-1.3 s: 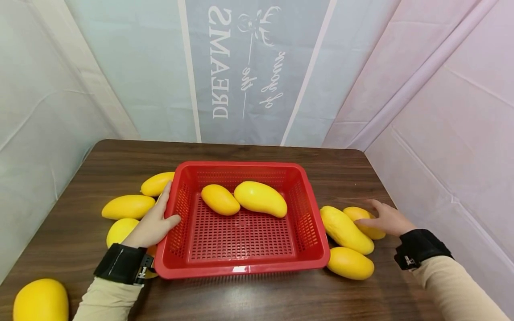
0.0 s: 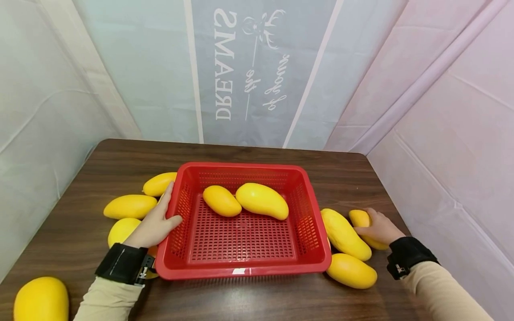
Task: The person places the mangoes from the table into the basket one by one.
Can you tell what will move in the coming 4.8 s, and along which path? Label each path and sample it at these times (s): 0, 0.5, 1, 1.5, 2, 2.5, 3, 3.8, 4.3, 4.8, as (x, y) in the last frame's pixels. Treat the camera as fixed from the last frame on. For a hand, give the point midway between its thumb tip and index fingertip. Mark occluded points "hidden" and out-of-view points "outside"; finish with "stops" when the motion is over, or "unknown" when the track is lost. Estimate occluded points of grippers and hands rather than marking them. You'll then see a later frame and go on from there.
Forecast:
small orange-yellow mango: (368, 228) (366, 226) (365, 217) (361, 207) (353, 199) (341, 191) (323, 183) (289, 179) (269, 191) (258, 198)
right hand: (367, 221) (368, 219) (367, 211) (364, 201) (355, 193) (343, 184) (322, 176) (285, 173) (265, 187) (255, 197)

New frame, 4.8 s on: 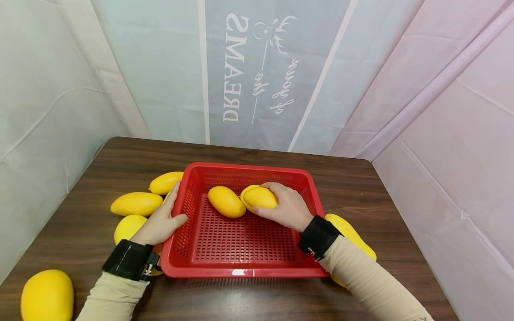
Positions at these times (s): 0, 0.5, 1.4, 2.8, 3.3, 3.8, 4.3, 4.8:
small orange-yellow mango: (263, 200) (258, 209) (255, 215) (255, 225) stops
right hand: (259, 199) (255, 210) (252, 219) (252, 227) (253, 216) (262, 212) (276, 203) (300, 199)

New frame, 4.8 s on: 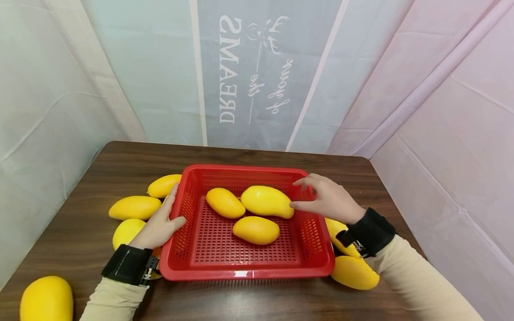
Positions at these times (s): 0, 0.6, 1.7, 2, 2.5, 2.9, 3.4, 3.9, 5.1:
long wrinkled yellow mango: (342, 236) (342, 236) (348, 238) (347, 237) (346, 237) (344, 230) (341, 204) (318, 184) (238, 201)
right hand: (298, 198) (329, 205) (339, 229) (338, 231) (339, 233) (338, 227) (342, 199) (318, 181) (238, 203)

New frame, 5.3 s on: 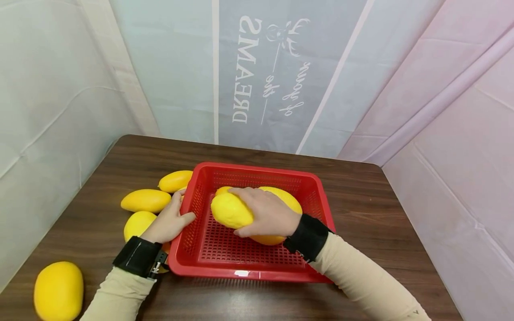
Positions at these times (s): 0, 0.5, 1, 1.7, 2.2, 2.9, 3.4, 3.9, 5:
long wrinkled yellow mango: (235, 210) (222, 218) (220, 223) (219, 230) (218, 235) (220, 239) (219, 240) stops
right hand: (234, 213) (221, 220) (219, 226) (217, 235) (216, 239) (217, 245) (216, 247) stops

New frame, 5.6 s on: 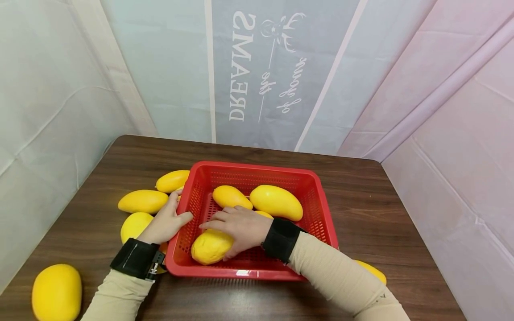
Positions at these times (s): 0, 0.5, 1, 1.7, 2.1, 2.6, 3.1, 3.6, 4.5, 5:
right hand: (213, 247) (217, 239) (228, 227) (241, 222) (247, 221) (256, 218) (272, 214) (288, 212) (318, 227) (334, 237)

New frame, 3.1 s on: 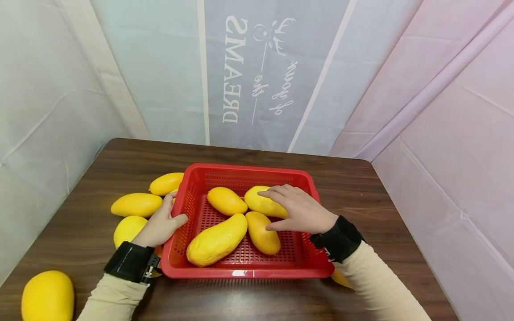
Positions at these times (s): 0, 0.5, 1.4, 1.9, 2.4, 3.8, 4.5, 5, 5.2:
oval orange-yellow mango: (341, 279) (341, 279) (341, 279) (341, 279) (341, 279) (351, 273) (349, 272) (350, 271) (349, 266)
right hand: (267, 214) (282, 212) (311, 226) (327, 235) (338, 250) (339, 276) (341, 276) (344, 275) (347, 269)

